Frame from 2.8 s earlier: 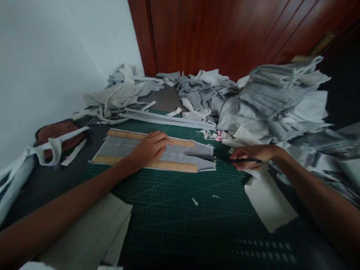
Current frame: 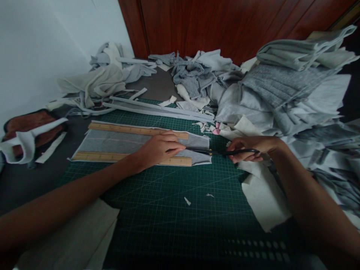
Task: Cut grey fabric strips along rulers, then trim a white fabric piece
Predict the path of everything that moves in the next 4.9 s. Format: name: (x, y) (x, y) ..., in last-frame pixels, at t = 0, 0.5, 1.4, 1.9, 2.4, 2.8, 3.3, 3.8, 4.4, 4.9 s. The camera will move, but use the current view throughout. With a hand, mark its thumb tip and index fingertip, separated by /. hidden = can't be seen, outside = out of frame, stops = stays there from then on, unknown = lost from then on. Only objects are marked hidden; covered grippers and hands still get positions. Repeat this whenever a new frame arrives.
left hand: (183, 150)/(185, 149) (182, 149)/(184, 149) (182, 149)/(185, 150) (182, 149)/(186, 149) (179, 146)/(187, 151) (172, 145)/(185, 153) (180, 148)/(185, 151) stops

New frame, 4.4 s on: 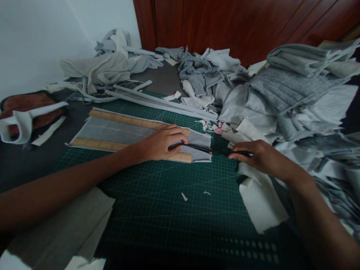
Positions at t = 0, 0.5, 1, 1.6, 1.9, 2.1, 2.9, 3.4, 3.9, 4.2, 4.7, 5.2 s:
black tailor scissors: (218, 152) (218, 153) (218, 152) (217, 152) (215, 152) (213, 152) (208, 151) stops
left hand: (182, 146)/(187, 146) (181, 146)/(187, 145) (180, 146)/(188, 140) (170, 138)/(187, 131) (172, 131)/(182, 125) (173, 131)/(183, 128) (170, 132)/(182, 133) (171, 128)/(180, 130) (177, 123)/(184, 128) (189, 125)/(196, 130) (192, 131)/(201, 136) (191, 132)/(201, 137)
right hand: (230, 159)/(229, 158) (230, 159)/(229, 158) (232, 159)/(231, 154) (230, 159)/(228, 154) (228, 158)/(227, 155) (226, 158)/(226, 155) (219, 157)/(220, 155) (216, 149)/(219, 154) (217, 144)/(221, 153) (218, 143)/(218, 148) (221, 143)/(221, 149) (221, 143)/(222, 149)

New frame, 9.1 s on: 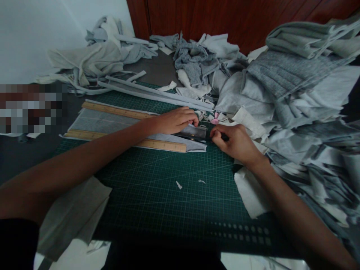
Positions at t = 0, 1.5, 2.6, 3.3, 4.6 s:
left hand: (193, 123)/(195, 129) (193, 123)/(196, 130) (193, 121)/(195, 128) (201, 142)/(205, 141) (224, 139)/(231, 141)
right hand: (214, 134)/(212, 141) (214, 135)/(211, 141) (214, 135)/(211, 141) (214, 134)/(214, 141) (243, 123)/(221, 129)

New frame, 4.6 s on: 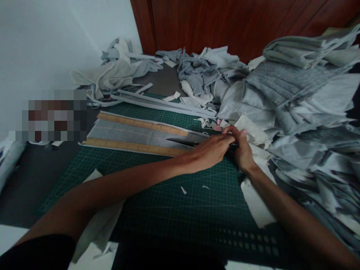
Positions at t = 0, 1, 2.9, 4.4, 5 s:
right hand: (244, 130)/(223, 136) (224, 152)/(223, 155) (220, 151)/(215, 153) (220, 152)/(223, 159) (216, 153)/(220, 159)

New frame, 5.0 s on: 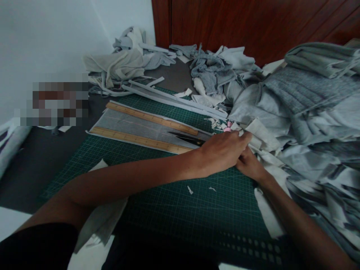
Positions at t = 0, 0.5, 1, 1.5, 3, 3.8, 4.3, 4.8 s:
black tailor scissors: (201, 143) (200, 143) (200, 143) (200, 143) (201, 144) (197, 143) (190, 138) (193, 141)
left hand: (237, 147)/(245, 143) (235, 147)/(242, 143) (239, 144)/(241, 143) (237, 144)/(238, 144) (236, 148)/(238, 148) (238, 147)/(237, 149) (242, 142)/(244, 145) (237, 147)/(240, 149)
right hand: (226, 155)/(228, 162) (224, 155)/(226, 160) (225, 153)/(227, 152) (223, 153)/(222, 143) (225, 154)/(228, 157) (222, 155)/(228, 158) (221, 154)/(222, 157) (222, 155)/(222, 159)

